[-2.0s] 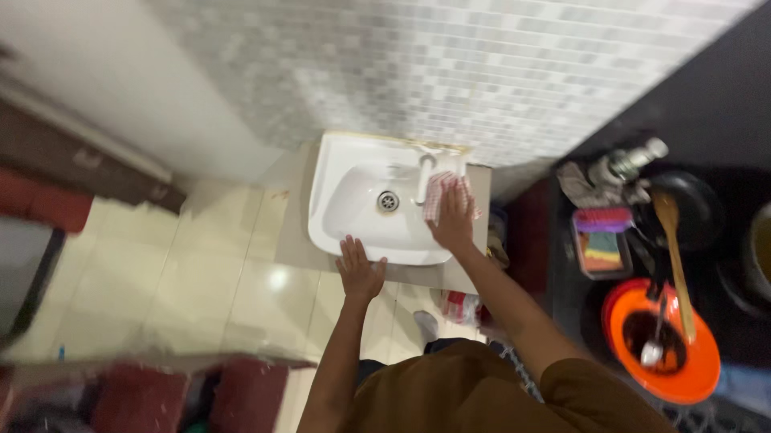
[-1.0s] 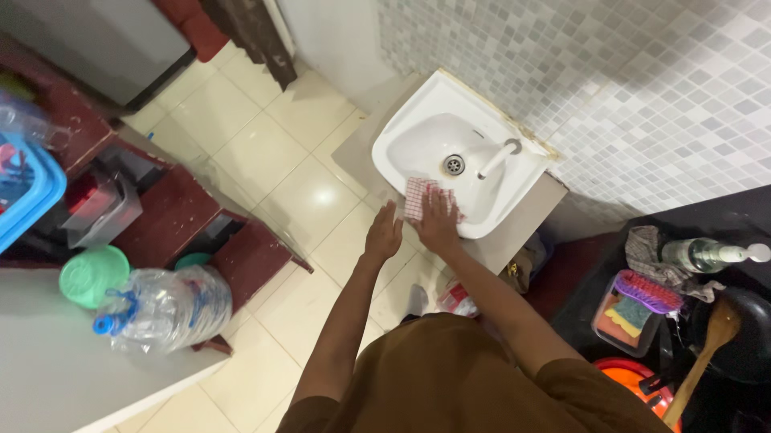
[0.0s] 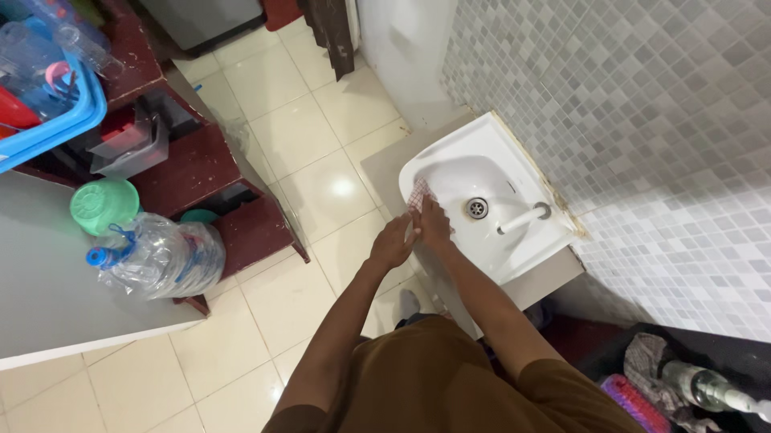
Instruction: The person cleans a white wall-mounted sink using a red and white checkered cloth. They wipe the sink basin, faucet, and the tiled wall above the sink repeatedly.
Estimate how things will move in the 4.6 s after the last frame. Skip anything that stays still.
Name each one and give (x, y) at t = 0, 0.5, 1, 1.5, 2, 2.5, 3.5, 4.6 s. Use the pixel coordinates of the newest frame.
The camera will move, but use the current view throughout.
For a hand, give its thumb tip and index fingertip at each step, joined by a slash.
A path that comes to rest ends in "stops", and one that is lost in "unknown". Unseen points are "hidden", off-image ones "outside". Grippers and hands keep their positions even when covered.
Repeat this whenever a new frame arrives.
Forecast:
red and white checkered cloth: (419, 200) (457, 240) (435, 210) (467, 253) (453, 232) (461, 256) (458, 193) (457, 214)
left hand: (418, 232)/(409, 214) (421, 232)/(427, 212) (421, 231)/(428, 211) (428, 233)/(425, 214) (432, 231)/(426, 211) (425, 237)/(425, 213) (417, 227)/(424, 204) (420, 166)/(422, 162)
right hand: (410, 210)/(424, 194) (448, 251)/(464, 242) (428, 230)/(438, 196) (451, 269)/(466, 247) (438, 258)/(453, 221) (441, 274)/(463, 242) (438, 196)/(456, 181) (443, 195)/(456, 205)

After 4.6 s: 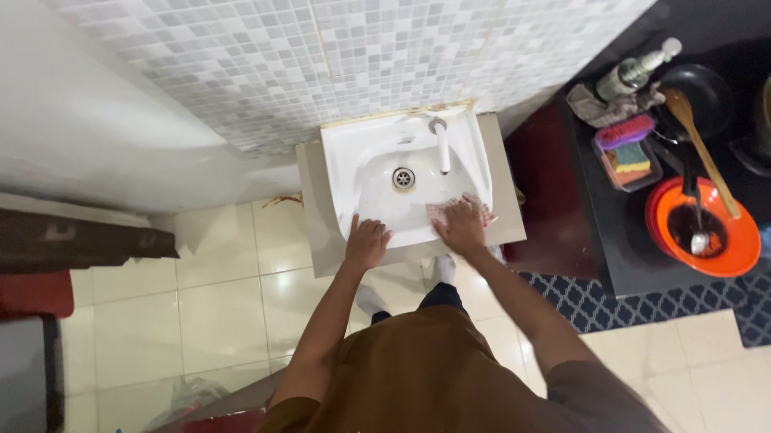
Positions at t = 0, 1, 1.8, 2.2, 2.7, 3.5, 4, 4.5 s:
red and white checkered cloth: (458, 215) (487, 174) (489, 202) (479, 155) (488, 198) (432, 224) (373, 215) (364, 161)
left hand: (389, 234)/(383, 228) (424, 216)/(403, 216) (423, 216)/(401, 218) (423, 217)/(402, 220) (423, 215)/(403, 220) (456, 237)/(450, 220) (395, 228)/(382, 221) (380, 194)/(377, 160)
right hand: (433, 222)/(445, 212) (466, 198)/(477, 167) (473, 222)/(483, 194) (463, 178)/(471, 144) (470, 217)/(477, 189) (464, 196)/(453, 193) (424, 221)/(439, 206) (419, 226)/(436, 208)

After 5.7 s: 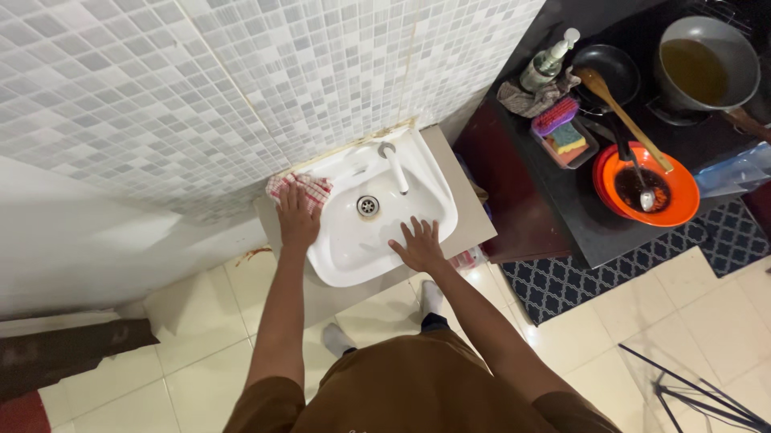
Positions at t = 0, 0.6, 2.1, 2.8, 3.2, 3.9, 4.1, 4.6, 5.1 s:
red and white checkered cloth: (300, 192) (329, 259) (380, 261) (477, 192) (464, 147) (459, 142) (472, 168) (486, 221) (405, 270)
left hand: (319, 207)/(300, 187) (355, 279)/(333, 257) (353, 292)/(328, 263) (420, 218)/(413, 225) (455, 196)/(441, 209) (456, 195)/(443, 207) (454, 197)/(440, 209) (439, 232)/(426, 226) (336, 296)/(325, 272)
right hand: (391, 244)/(405, 224) (389, 244)/(402, 223) (353, 279)/(357, 257) (480, 194)/(476, 185) (457, 153)/(458, 138) (447, 163)/(442, 145) (461, 190)/(455, 170) (466, 241)/(467, 217) (377, 292)/(393, 264)

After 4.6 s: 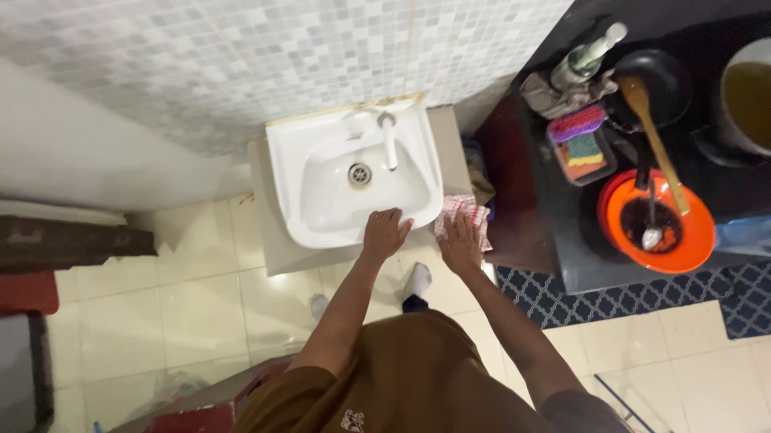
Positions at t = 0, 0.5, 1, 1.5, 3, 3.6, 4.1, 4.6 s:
red and white checkered cloth: (464, 221) (371, 251) (286, 247) (260, 210) (272, 143) (288, 216) (302, 230) (384, 219)
left hand: (410, 221)/(400, 212) (294, 260)/(288, 235) (270, 280)/(264, 248) (274, 232)/(269, 211) (288, 171)/(275, 146) (303, 254)/(296, 223) (247, 227)/(239, 211) (294, 246)/(289, 221)
right hand: (438, 237)/(447, 213) (339, 266)/(362, 243) (258, 248)/(277, 235) (292, 233)/(320, 209) (290, 230)/(320, 212) (308, 217)/(339, 202) (272, 243)/(295, 220) (347, 212)/(375, 203)

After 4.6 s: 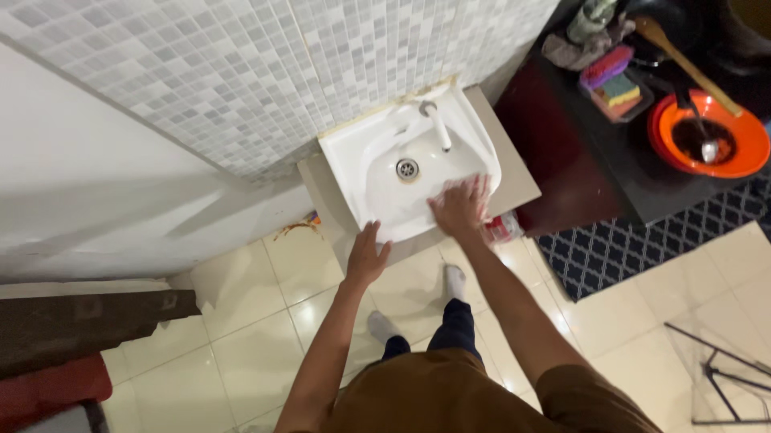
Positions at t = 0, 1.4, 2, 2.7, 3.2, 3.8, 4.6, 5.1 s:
red and white checkered cloth: (465, 197) (477, 102) (483, 116) (457, 105) (468, 115) (473, 123) (454, 171) (472, 170)
left hand: (389, 242)/(377, 220) (432, 177)/(415, 176) (431, 175)/(419, 178) stops
right hand: (429, 199)/(449, 186) (468, 132)/(464, 103) (484, 141)/(472, 120) (452, 132)/(443, 114) (476, 141)/(460, 123) (471, 152)/(470, 123) (447, 194)/(443, 180) (456, 187)/(454, 177)

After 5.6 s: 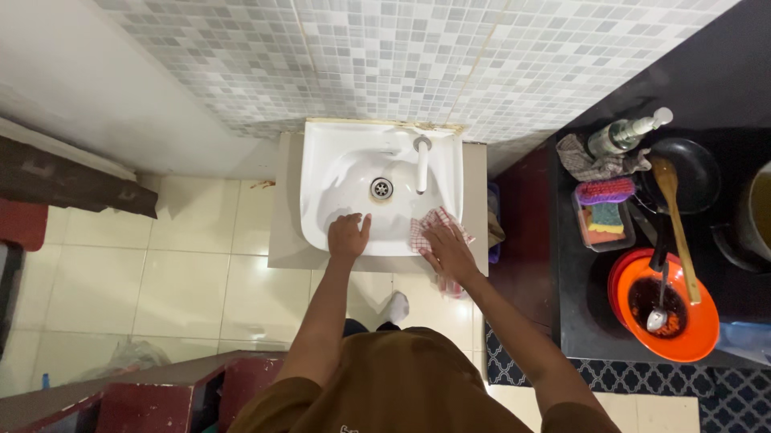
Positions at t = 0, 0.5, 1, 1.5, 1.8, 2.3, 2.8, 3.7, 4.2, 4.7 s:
red and white checkered cloth: (438, 235) (364, 238) (349, 210) (386, 180) (394, 180) (340, 167) (362, 183) (340, 163) (350, 143) (354, 187)
left hand: (368, 216)/(361, 218) (366, 241)/(367, 223) (358, 228)/(354, 212) (378, 203)/(391, 180) (383, 197)/(401, 179) (338, 193)/(343, 166) (353, 211)/(362, 182) (335, 201)/(341, 169) (342, 174)/(350, 140) (327, 191)/(342, 174)
right hand: (421, 251)/(424, 232) (383, 207)/(375, 204) (388, 206)/(399, 210) (385, 203)/(396, 208) (390, 203)/(400, 210) (386, 205)/(392, 214) (380, 205)/(384, 214) (385, 210)/(389, 221) (382, 207)/(390, 220) (363, 198)/(351, 196)

